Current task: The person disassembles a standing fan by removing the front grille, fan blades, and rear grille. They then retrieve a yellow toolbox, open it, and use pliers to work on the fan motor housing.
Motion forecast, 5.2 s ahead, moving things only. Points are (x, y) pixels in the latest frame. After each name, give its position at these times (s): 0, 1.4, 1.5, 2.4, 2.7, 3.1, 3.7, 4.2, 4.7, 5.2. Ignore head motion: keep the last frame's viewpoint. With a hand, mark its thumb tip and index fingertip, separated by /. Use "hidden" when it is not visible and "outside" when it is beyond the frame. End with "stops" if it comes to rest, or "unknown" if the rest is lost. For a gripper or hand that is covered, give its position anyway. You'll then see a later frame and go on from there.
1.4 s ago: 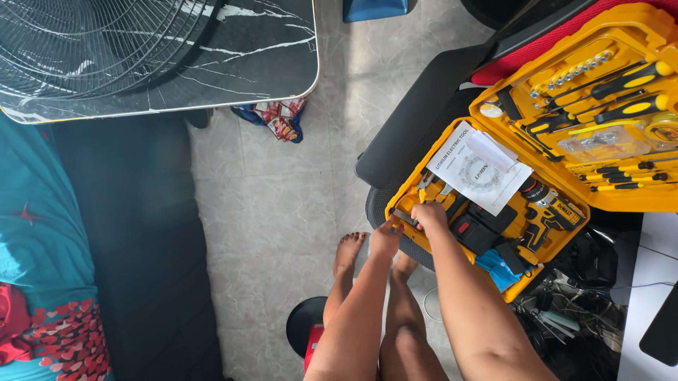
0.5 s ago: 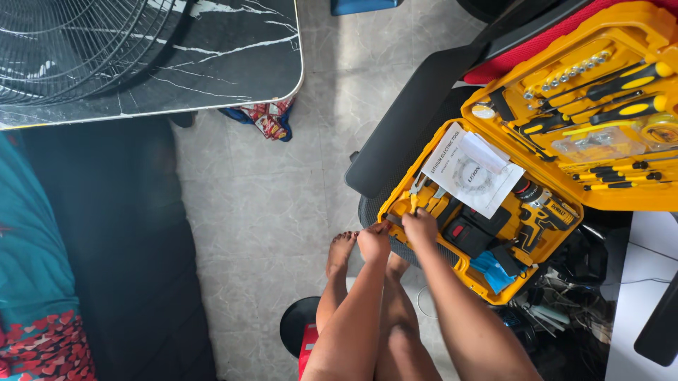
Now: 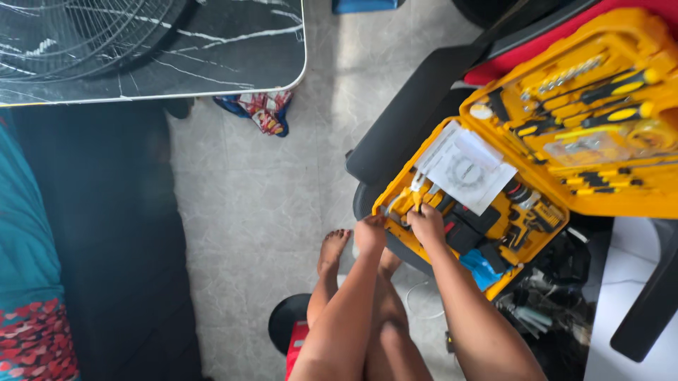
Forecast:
yellow-handled long-nose pliers: (415, 203) outside outside outside outside outside outside outside outside outside
left hand: (384, 222)/(382, 217) outside outside outside outside outside outside outside outside outside
right hand: (412, 216)/(414, 216) outside outside outside outside outside outside outside outside outside

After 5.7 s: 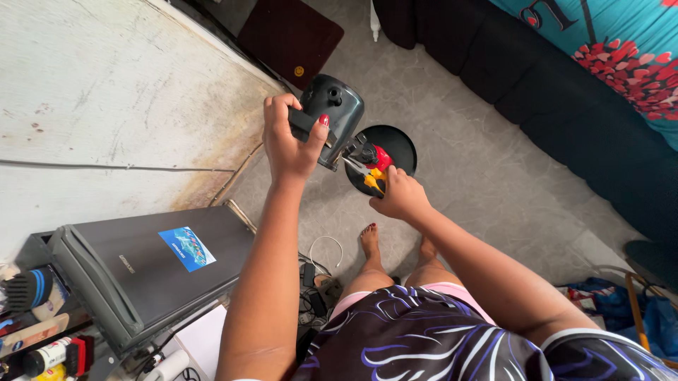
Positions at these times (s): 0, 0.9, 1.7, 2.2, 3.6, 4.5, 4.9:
yellow-handled long-nose pliers: (372, 177) (365, 160) (365, 157) (366, 157) (508, 274) outside outside
left hand: (326, 122)/(301, 109) (329, 125)/(301, 111) (329, 125)/(301, 107) (329, 124)/(302, 109) (499, 282)/(508, 272) outside outside
right hand: (377, 202)/(392, 178) (343, 160)/(355, 150) (349, 157)/(355, 154) (349, 153)/(354, 152) (500, 286)/(507, 269) outside outside

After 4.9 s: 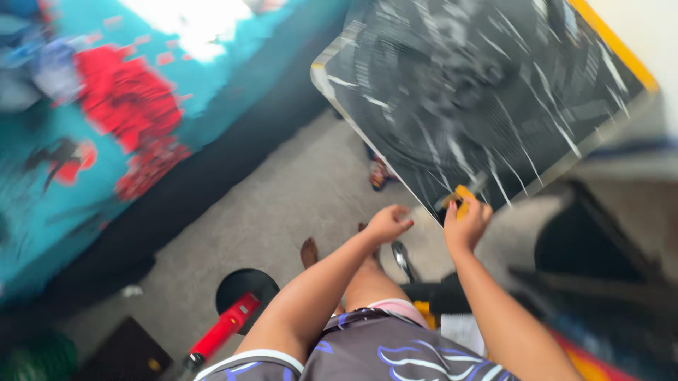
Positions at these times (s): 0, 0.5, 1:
left hand: (411, 225)/(405, 210) (216, 303)/(211, 295) outside
right hand: (449, 205)/(462, 200) (257, 272)/(256, 270) outside

